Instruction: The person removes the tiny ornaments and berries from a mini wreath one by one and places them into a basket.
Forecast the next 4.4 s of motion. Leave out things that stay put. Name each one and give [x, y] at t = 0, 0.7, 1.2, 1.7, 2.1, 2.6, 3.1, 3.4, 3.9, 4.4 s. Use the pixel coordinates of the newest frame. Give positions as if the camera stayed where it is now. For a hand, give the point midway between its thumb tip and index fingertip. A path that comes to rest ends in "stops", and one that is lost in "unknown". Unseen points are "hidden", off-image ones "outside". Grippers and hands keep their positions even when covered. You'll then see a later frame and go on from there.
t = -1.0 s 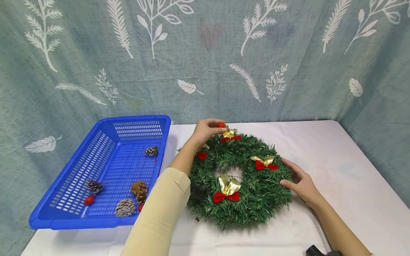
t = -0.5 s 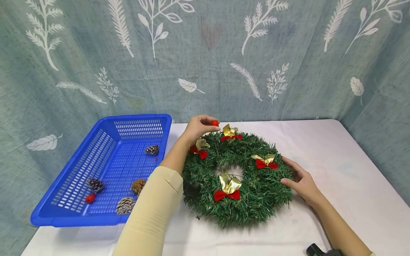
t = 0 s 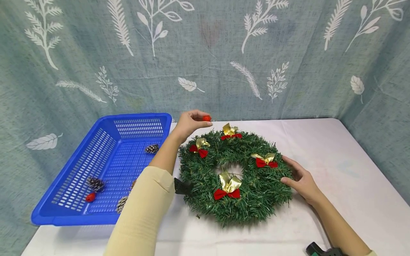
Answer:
small red berry ornament: [207, 119] [188, 109] [168, 104] [142, 107] [136, 115] [139, 124] [144, 132] [142, 137] [137, 140] [125, 160]
left hand: [203, 121] [185, 111] [165, 106] [140, 108] [133, 115] [134, 124] [139, 133] [137, 138] [134, 140] [131, 134]

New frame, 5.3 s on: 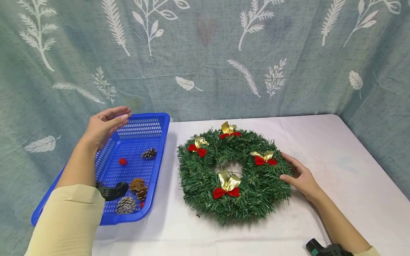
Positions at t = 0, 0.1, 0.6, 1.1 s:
left hand: [121, 112] [120, 110] [128, 102] [125, 94]

